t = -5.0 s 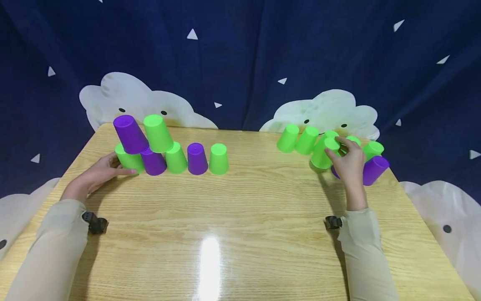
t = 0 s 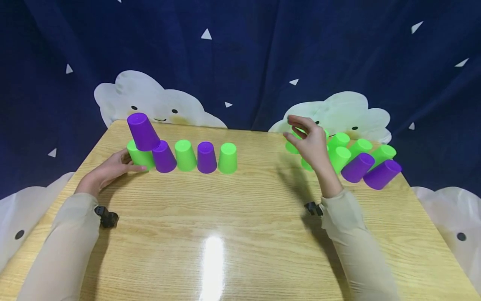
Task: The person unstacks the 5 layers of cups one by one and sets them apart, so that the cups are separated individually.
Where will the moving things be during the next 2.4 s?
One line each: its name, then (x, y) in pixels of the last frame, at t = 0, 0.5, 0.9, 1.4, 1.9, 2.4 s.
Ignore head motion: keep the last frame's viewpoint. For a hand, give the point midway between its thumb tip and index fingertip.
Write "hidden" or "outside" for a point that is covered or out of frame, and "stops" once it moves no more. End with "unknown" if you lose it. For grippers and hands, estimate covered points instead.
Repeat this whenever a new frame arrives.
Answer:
purple plastic cup: (143, 132) (143, 132) (142, 132) (142, 132) (152, 127) hidden
right hand: (287, 125) (176, 113) (140, 119) (137, 120) (153, 114) unknown

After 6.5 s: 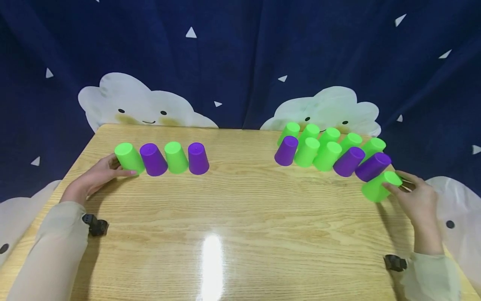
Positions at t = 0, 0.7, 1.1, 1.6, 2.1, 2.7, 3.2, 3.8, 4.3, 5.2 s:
purple plastic cup: (198, 159) (198, 159) (198, 159) (198, 159) (199, 160) (232, 161) (292, 160) (348, 173) (356, 181) (356, 186)
right hand: (391, 177) (368, 160) (289, 145) (205, 145) (197, 150) (234, 150) (298, 150) (356, 161) (363, 169) (308, 147)

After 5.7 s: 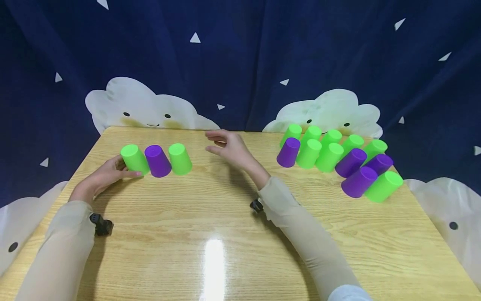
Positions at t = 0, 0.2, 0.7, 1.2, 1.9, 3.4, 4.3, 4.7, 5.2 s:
green plastic cup: (180, 159) (180, 159) (180, 160) (189, 161) (248, 167) (333, 178) (330, 181) stops
right hand: (209, 142) (190, 145) (177, 150) (190, 150) (253, 157) (340, 167) (312, 150) (224, 147) (167, 151)

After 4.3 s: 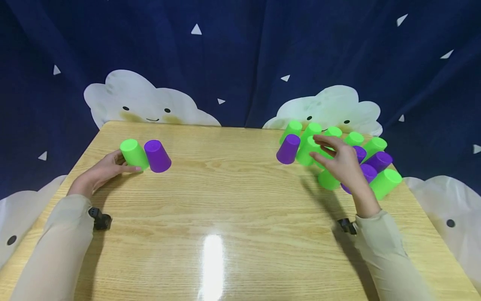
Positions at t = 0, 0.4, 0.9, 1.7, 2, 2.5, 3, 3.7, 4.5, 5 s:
purple plastic cup: (157, 156) (157, 156) (157, 156) (163, 158) (179, 157) (241, 156) (299, 163) (310, 169) stops
green plastic cup: (134, 154) (134, 154) (134, 154) (134, 154) (134, 154) (134, 154) (134, 154) (135, 154) (182, 141) (265, 156)
right hand: (312, 146) (224, 142) (167, 145) (161, 148) (179, 147) (245, 146) (304, 154) (318, 161) stops

